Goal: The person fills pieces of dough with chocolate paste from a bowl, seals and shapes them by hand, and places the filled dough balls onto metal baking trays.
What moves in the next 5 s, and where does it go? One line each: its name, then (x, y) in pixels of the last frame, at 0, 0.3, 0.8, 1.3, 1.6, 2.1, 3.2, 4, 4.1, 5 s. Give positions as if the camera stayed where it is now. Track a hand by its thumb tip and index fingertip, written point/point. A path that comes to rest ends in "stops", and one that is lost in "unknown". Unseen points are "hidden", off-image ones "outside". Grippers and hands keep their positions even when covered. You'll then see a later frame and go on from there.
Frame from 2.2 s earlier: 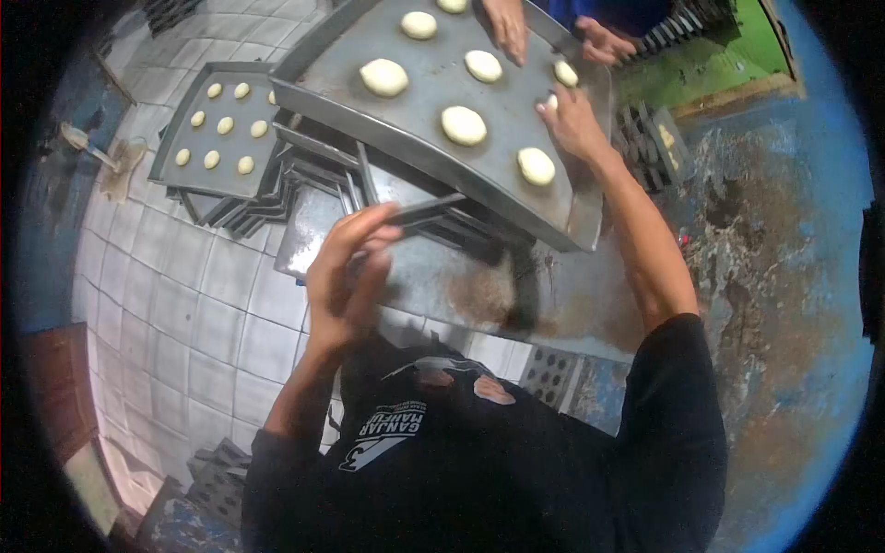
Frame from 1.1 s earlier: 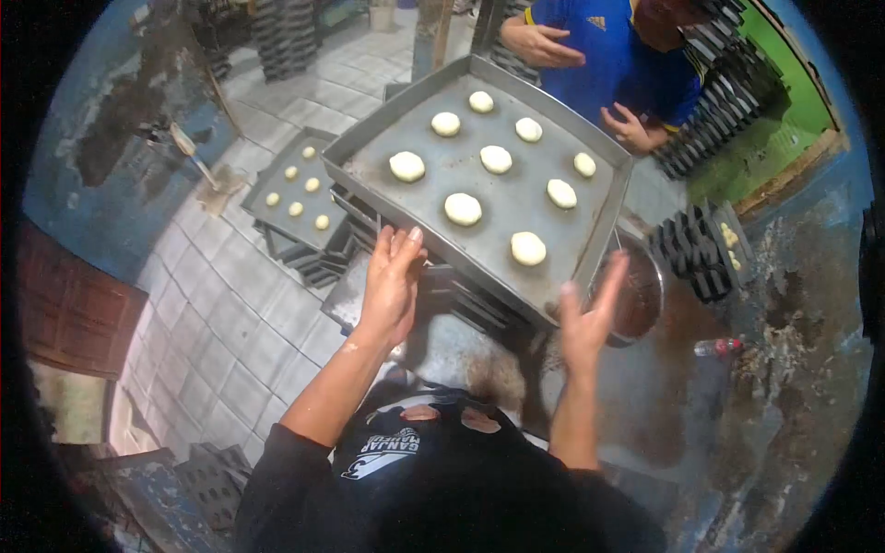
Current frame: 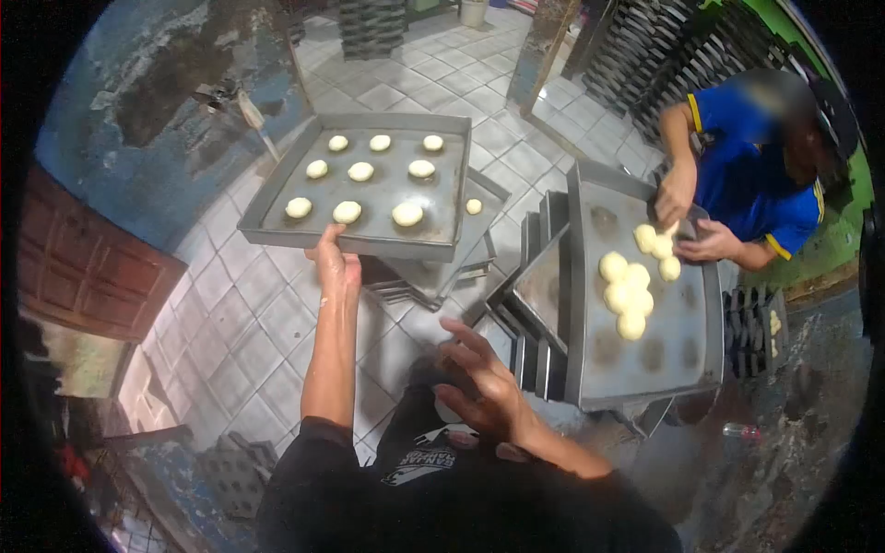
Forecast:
metal baking tray with nine dough balls: (362, 182) (383, 182) (407, 218) stops
pale dough ball: (422, 169) (424, 171) (448, 186) stops
pale dough ball: (632, 325) (632, 325) (632, 325) (632, 340) (614, 471) (618, 551) (659, 425) (672, 398) (682, 405) (665, 502)
metal spoon: hidden hidden hidden hidden (638, 455) (638, 455) (680, 403) (671, 404) (667, 419) (631, 456)
left hand: (343, 225)/(324, 217) (375, 209)/(357, 205) (424, 262)/(427, 259) (454, 243)/(458, 229) (615, 477)/(626, 461) (632, 551)/(629, 544) (666, 440)/(674, 414) (681, 409)/(681, 390) (691, 413)/(693, 394) (676, 512)/(675, 505)
right hand: (444, 392)/(445, 346) (447, 333)/(451, 294) (470, 328)/(464, 317) (637, 344)/(640, 354) (614, 503)/(633, 494) outside (691, 417)/(688, 418) (688, 425)/(685, 421) (678, 438)/(683, 429) (670, 517)/(682, 505)

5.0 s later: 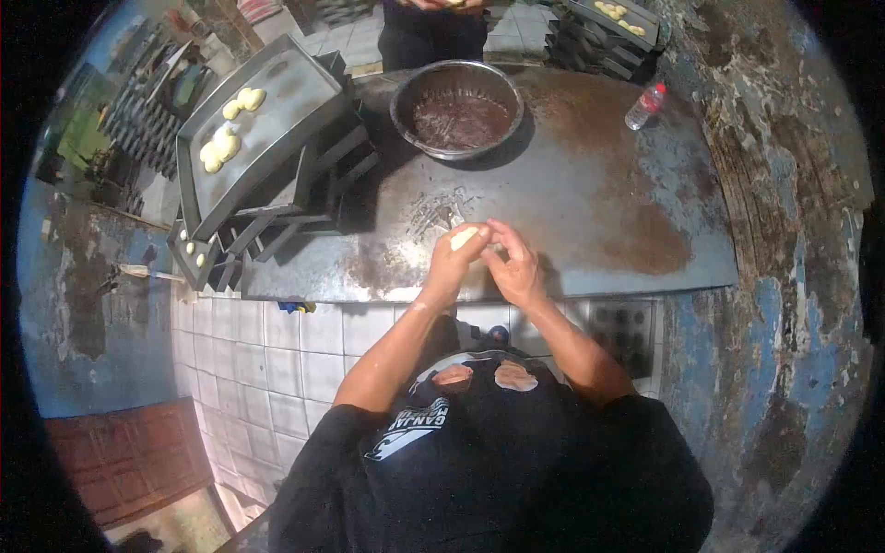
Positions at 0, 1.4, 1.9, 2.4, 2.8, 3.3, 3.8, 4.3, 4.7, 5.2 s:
pale dough ball: (465, 238) (284, 190) (302, 106) stops
pale dough ball: (225, 149) (225, 149) (225, 149) (232, 149) (237, 186) (458, 259) (418, 290) (393, 196) (394, 168) (419, 147)
metal spoon: (459, 205) (459, 205) (459, 205) hidden hidden hidden (453, 221) (452, 136) (444, 153) (436, 158)
left hand: (486, 236)/(486, 230) (251, 203)/(258, 177) (212, 245)/(216, 234) (229, 187)/(216, 175) (206, 195)/(216, 182) (442, 235)/(452, 239) (429, 286)/(430, 274) (408, 190)/(397, 176) (407, 157)/(397, 148) (416, 143)/(403, 133)
right hand: (486, 249)/(494, 220) (269, 186)/(274, 188) (268, 104)/(279, 97) (219, 141)/(238, 137) (232, 190)/(232, 176) (452, 267)/(448, 245) (451, 240)/(454, 241) (452, 125)/(456, 136) (445, 141)/(447, 144) (431, 159)/(428, 151)

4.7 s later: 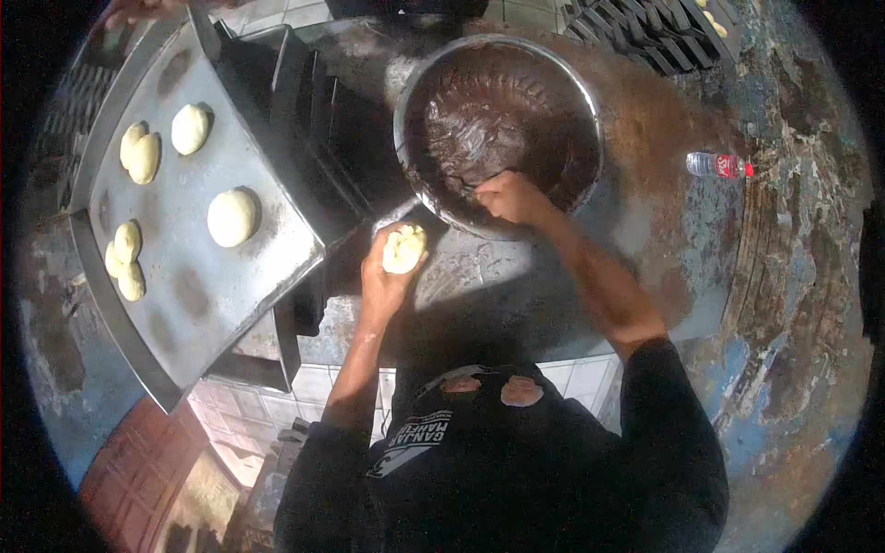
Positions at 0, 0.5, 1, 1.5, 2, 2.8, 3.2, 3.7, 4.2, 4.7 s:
pale dough ball: (402, 249) (443, 222) (491, 327) (535, 402) (527, 444) (296, 456) (233, 385) (176, 288) stops
pale dough ball: (145, 158) (145, 158) (145, 158) (145, 158) (145, 158) (145, 158) (145, 158) (144, 157) (314, 460) (525, 443)
metal spoon: (467, 188) (470, 246) (484, 281) stops
left hand: (428, 255)/(409, 228) (446, 236)/(424, 215) (512, 356)/(498, 325) (569, 428)/(570, 402) (545, 474)/(541, 445) (276, 501)/(250, 469) (223, 458)/(204, 439) (205, 459)/(190, 446) (285, 475)/(298, 461) (487, 432)/(486, 410)
right hand: (480, 199)/(479, 196) (476, 295)/(470, 275) (517, 336)/(521, 301) (571, 417)/(572, 400) (571, 477)/(584, 458) (267, 502)/(269, 487) (172, 330)/(150, 299) (110, 173)/(129, 154) (310, 505)/(298, 505) (538, 468)/(535, 454)

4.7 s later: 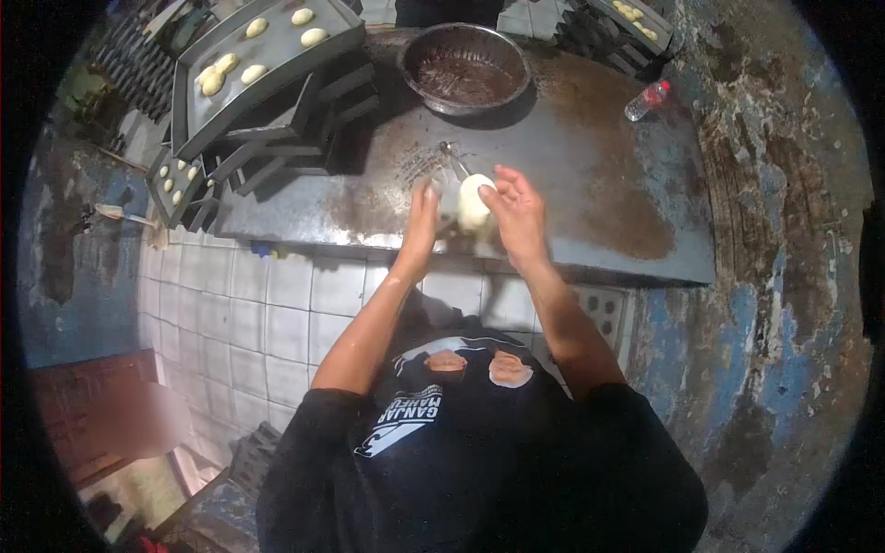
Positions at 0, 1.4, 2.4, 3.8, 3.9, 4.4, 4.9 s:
pale dough ball: (474, 202) (391, 107) (457, 156) (302, 157) (236, 121) (219, 115) (207, 111)
metal spoon: (455, 159) (439, 110) (459, 165) stops
left hand: (435, 197)/(438, 194) (405, 104)/(394, 94) (475, 166)/(464, 139) (279, 132)/(287, 117) (225, 141)/(204, 131) (183, 231)/(170, 220) (164, 170)/(157, 158)
right hand: (483, 189)/(478, 177) (447, 95)/(443, 97) (481, 150)/(478, 122) (282, 139)/(280, 152) (216, 119)/(221, 122) (192, 132)/(187, 124) (220, 57)/(216, 44)

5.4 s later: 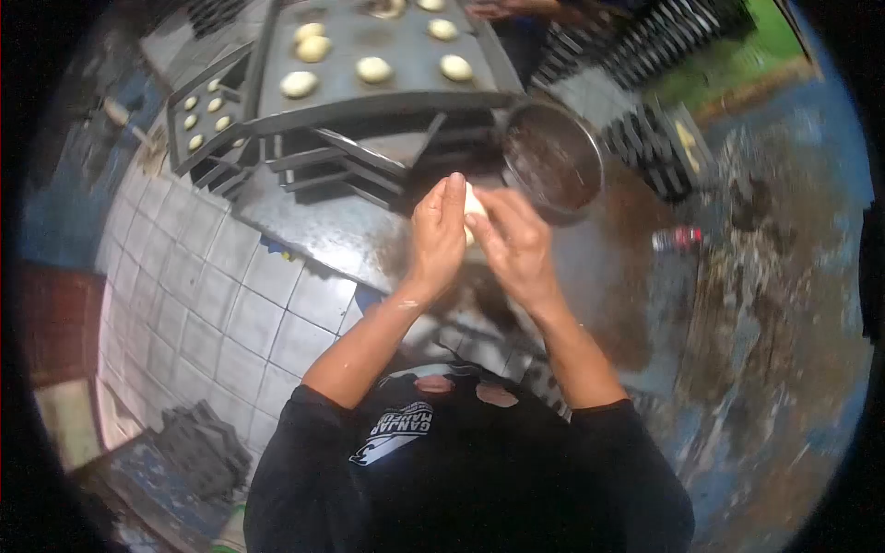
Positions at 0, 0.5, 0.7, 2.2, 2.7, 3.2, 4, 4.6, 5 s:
pale dough ball: (472, 212) (540, 324) (489, 328) (486, 170) (516, 165) (535, 255) (576, 340) (537, 321) (462, 238)
metal spoon: (513, 253) (513, 253) (513, 253) (510, 183) (510, 202) (516, 248) stops
left hand: (456, 180)/(474, 202) (510, 313)/(502, 298) (500, 338)/(502, 328) (500, 172)/(493, 157) (524, 170)/(514, 150) (546, 276)/(542, 237) (588, 352)/(583, 336) (558, 313)/(558, 287) (465, 199)/(475, 167)
right hand: (478, 218)/(486, 191) (560, 324)/(565, 307) (513, 327)/(510, 321) (527, 164)/(527, 169) (532, 197)/(529, 187) (562, 249)/(561, 232) (596, 349)/(609, 315) (585, 337)/(598, 297) (475, 211)/(447, 212)

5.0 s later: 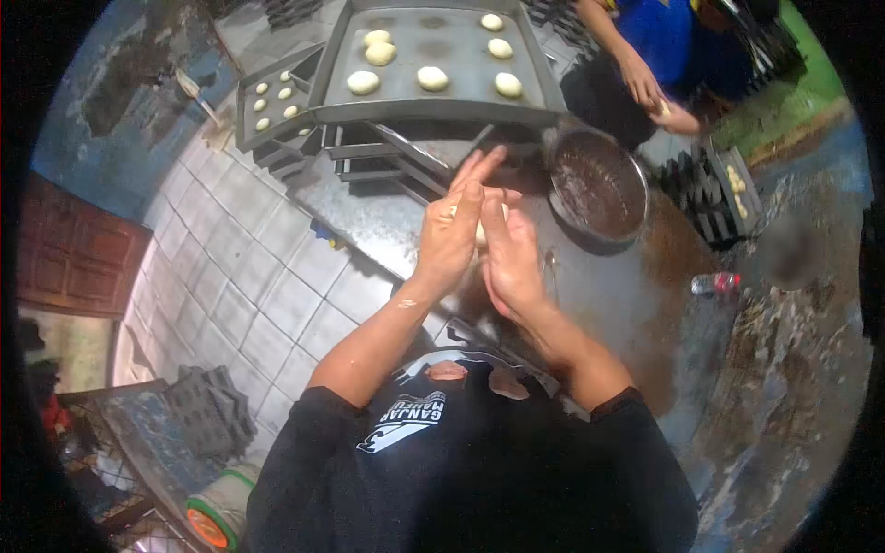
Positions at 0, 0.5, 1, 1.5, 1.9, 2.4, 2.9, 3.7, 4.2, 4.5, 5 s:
pale dough ball: (480, 225) (433, 45) stops
pale dough ball: (378, 39) (378, 39) (378, 39) (375, 9) (570, 260) (522, 335) (526, 233) (534, 180) (529, 204) (573, 273) (589, 328)
metal spoon: (552, 270) (552, 270) (552, 270) (552, 270) (552, 270) (552, 270) (562, 228) (559, 185) (543, 269) (551, 252) (551, 252)
left hand: (481, 184)/(500, 164) (285, 133)/(270, 109) (266, 122)/(255, 102) (309, 80)/(314, 66) (567, 223)/(569, 249) (529, 340)/(535, 328) (540, 249)/(539, 226) (550, 185)/(541, 172) (536, 210)/(535, 196) (578, 290)/(586, 262) (617, 333)/(614, 323)
right hand: (491, 198)/(469, 200) (422, 49)/(434, 38) outside/(403, 13) (368, 12)/outside (571, 261)/(569, 250) (538, 339)/(535, 331) (574, 232)/(569, 236) (589, 179)/(578, 182) (567, 276)/(567, 266) (594, 266)/(606, 248) (605, 342)/(615, 328)

